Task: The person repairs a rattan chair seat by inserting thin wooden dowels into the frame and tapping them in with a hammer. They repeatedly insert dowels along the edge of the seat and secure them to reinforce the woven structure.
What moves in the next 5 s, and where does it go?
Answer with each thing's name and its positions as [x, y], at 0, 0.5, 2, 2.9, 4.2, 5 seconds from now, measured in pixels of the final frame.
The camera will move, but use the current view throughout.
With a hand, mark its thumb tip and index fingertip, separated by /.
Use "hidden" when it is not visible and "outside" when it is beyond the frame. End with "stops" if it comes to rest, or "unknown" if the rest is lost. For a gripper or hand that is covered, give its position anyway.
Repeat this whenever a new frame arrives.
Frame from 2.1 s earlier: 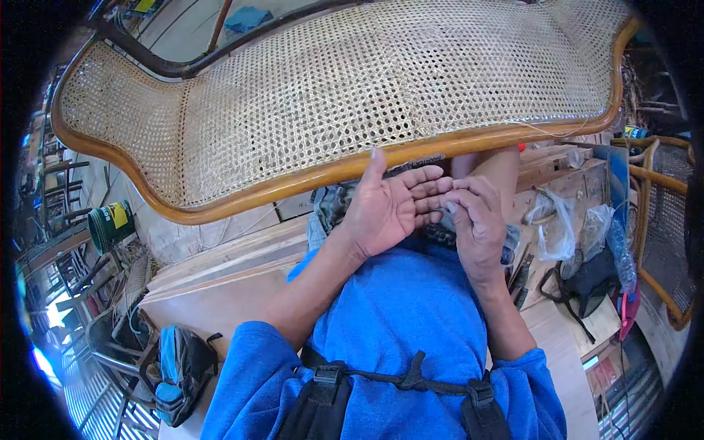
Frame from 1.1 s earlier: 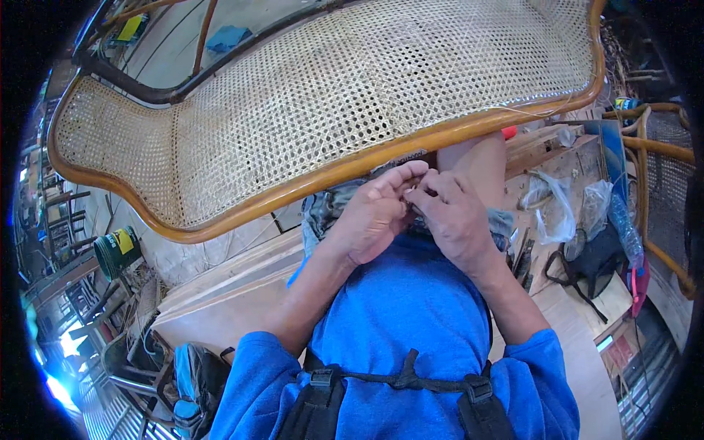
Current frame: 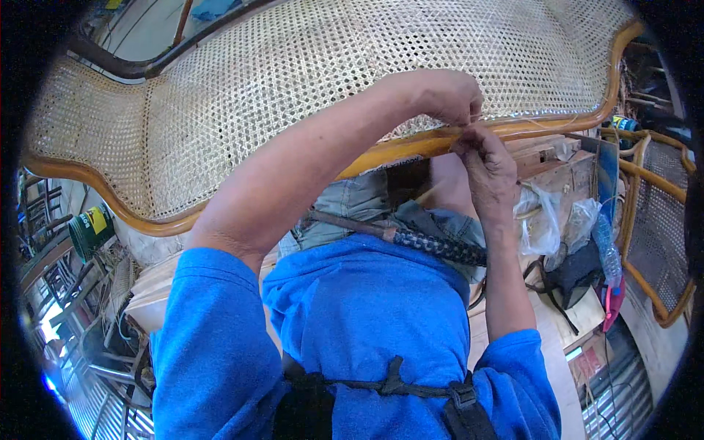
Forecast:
long thin rattan strand: [512, 120] [507, 118] hidden [472, 121] [535, 145] [549, 116]
left hand: [464, 131]/[464, 122] [460, 119]/[459, 109] [473, 117]/[480, 119] [421, 121]/[416, 117] [408, 140]/[415, 134] [411, 138]/[417, 133]
right hand: [460, 147]/[462, 131] [453, 129]/[452, 119] [450, 136]/[445, 120] [451, 139]/[440, 120] [451, 165]/[453, 163] [454, 139]/[458, 124]

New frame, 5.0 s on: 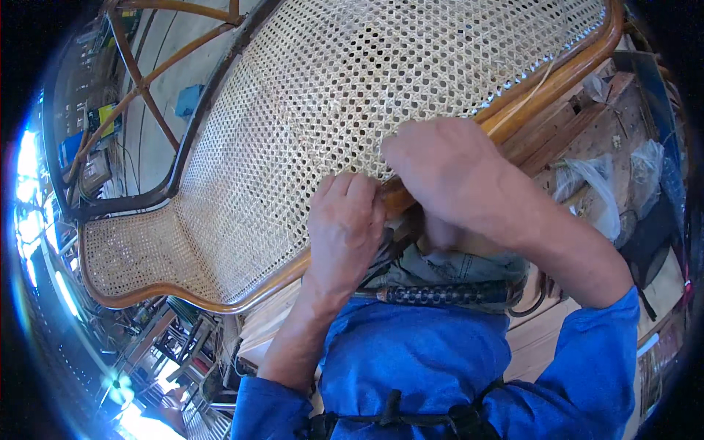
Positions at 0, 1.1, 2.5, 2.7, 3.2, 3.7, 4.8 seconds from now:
hammer with black wrapped handle: [405, 295] [406, 295] [488, 232] [511, 231] [508, 180] [492, 170] [446, 131]
long thin rattan strand: [517, 107] [472, 135] stops
left hand: [373, 197]/[373, 193] [366, 179]/[372, 166] [345, 169]/[343, 157] [389, 180]/[381, 171] [379, 170]/[377, 162] [346, 177]/[350, 163] [430, 245]/[423, 241]
right hand: [415, 182]/[408, 166] [417, 316]/[419, 285] [482, 270]/[501, 250] [499, 263]/[513, 240] [510, 201]/[528, 190] [497, 186]/[517, 169] [473, 153]/[530, 162]

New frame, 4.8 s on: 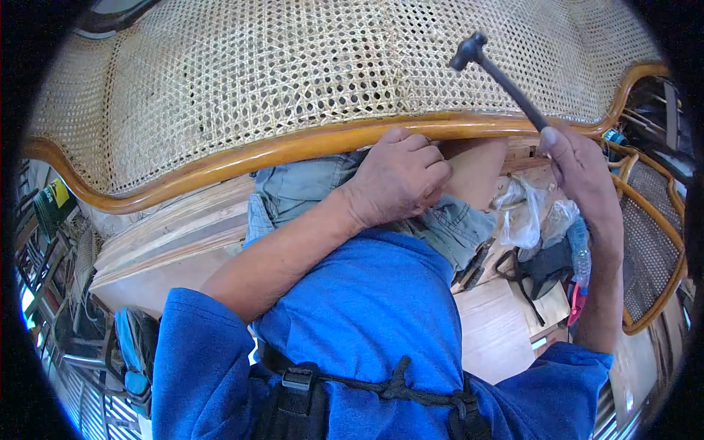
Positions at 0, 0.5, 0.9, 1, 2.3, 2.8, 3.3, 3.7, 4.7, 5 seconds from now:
hammer with black wrapped handle: [528, 110] [518, 139] [522, 139] [511, 152] [481, 178] [471, 181] [462, 178] [466, 178] [427, 168] [416, 192]
left hand: [436, 184]/[439, 176] [436, 182]/[439, 177] [434, 182]/[439, 178] [434, 182]/[439, 177] [397, 168]/[419, 129] [398, 168]/[416, 128] [397, 203]/[412, 179] [397, 192]/[402, 179] [398, 227]/[396, 214] [411, 264]/[410, 255]
right hand: [546, 131]/[553, 155] [534, 154]/[547, 167] [528, 163]/[536, 173] [519, 170]/[531, 176] [471, 195]/[481, 183] [467, 195]/[476, 188] [459, 195]/[468, 189] [463, 192]/[470, 183] [423, 192]/[436, 179] [386, 230]/[390, 214]

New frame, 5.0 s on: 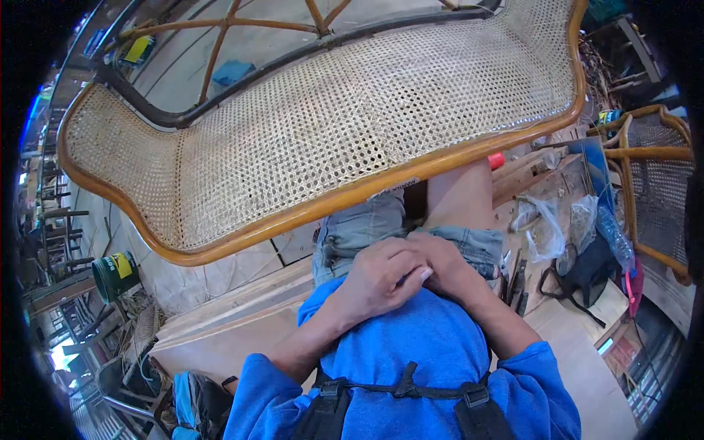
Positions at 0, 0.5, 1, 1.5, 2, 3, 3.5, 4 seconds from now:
hammer with black wrapped handle: [423, 226] [413, 263] stops
small bunch of thin wooden dowels: hidden hidden hidden [551, 244] [458, 212] [452, 207] [452, 219] hidden
left hand: [423, 272]/[421, 265] [426, 235]/[426, 232] [403, 212]/[401, 206] [372, 176]/[395, 183] [445, 173]/[478, 194] [445, 169]/[481, 195] [466, 198]/[468, 204] [465, 186]/[467, 193]
right hand: [409, 261]/[407, 246] [553, 237]/[553, 234] [536, 243]/[537, 243] [551, 242]/[550, 240] [472, 210]/[466, 207] [482, 209]/[478, 197] [488, 201]/[488, 192] [484, 186]/[480, 181]

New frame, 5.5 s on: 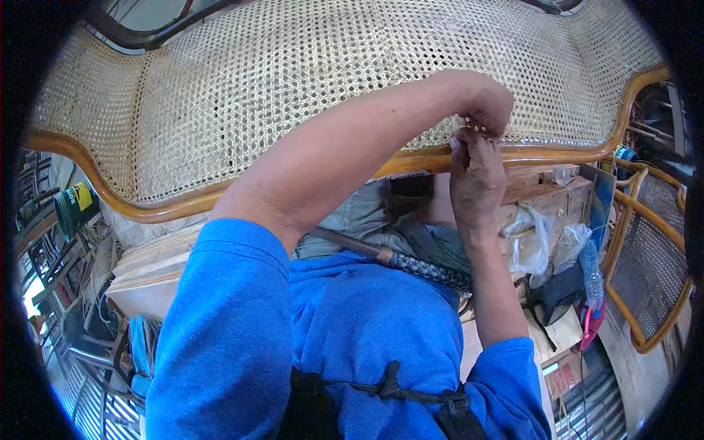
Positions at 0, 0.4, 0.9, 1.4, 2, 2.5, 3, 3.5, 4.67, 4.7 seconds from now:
hammer with black wrapped handle: [393, 260] [393, 260] [393, 260] [393, 260] [393, 260] [393, 260] [393, 260] [449, 247] [479, 222] [478, 221]
left hand: [486, 132]/[479, 131] [498, 144]/[488, 137] [494, 143]/[491, 144] [496, 143]/[493, 140] [514, 108]/[512, 104] [341, 180]/[342, 176] [346, 160]/[348, 159] [309, 141]/[320, 145] [326, 144]/[333, 149] [326, 144]/[333, 149]
right hand: [461, 144]/[463, 137] [460, 144]/[460, 135] [466, 146]/[463, 135] [465, 154]/[464, 145] [466, 154]/[461, 145] [466, 150]/[461, 140] [476, 148]/[478, 137] [445, 270]/[455, 259] [470, 236]/[476, 239] [468, 237]/[474, 239]

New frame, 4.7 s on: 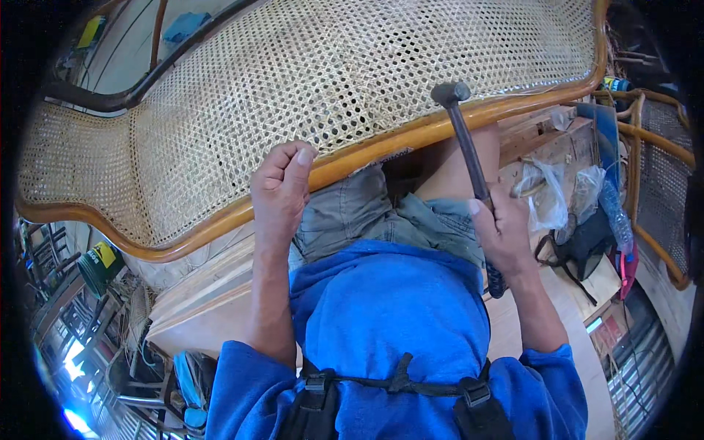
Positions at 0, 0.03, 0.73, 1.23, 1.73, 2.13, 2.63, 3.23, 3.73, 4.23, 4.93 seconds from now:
hammer with black wrapped handle: [477, 185] [475, 185] [479, 186] [471, 185] [466, 186] [472, 186] [471, 186] [427, 213] [438, 190] [427, 196] [414, 230]
left hand: [303, 148]/[313, 151] [304, 147]/[313, 151] [305, 149]/[312, 152] [305, 149]/[313, 152] [305, 150]/[313, 152] [306, 147]/[314, 149] [306, 150]/[316, 151] [216, 219]/[234, 199] [293, 203]/[306, 198] [303, 193]/[314, 189] [371, 209]/[388, 187]
right hand: [471, 202]/[479, 204] [469, 203]/[477, 204] [471, 205]/[475, 203] [464, 197]/[472, 200] [459, 195]/[470, 200] [463, 199]/[471, 205] [462, 204]/[470, 206] [428, 235]/[442, 221] [435, 205]/[446, 209] [429, 205]/[442, 207] [421, 217]/[423, 206]

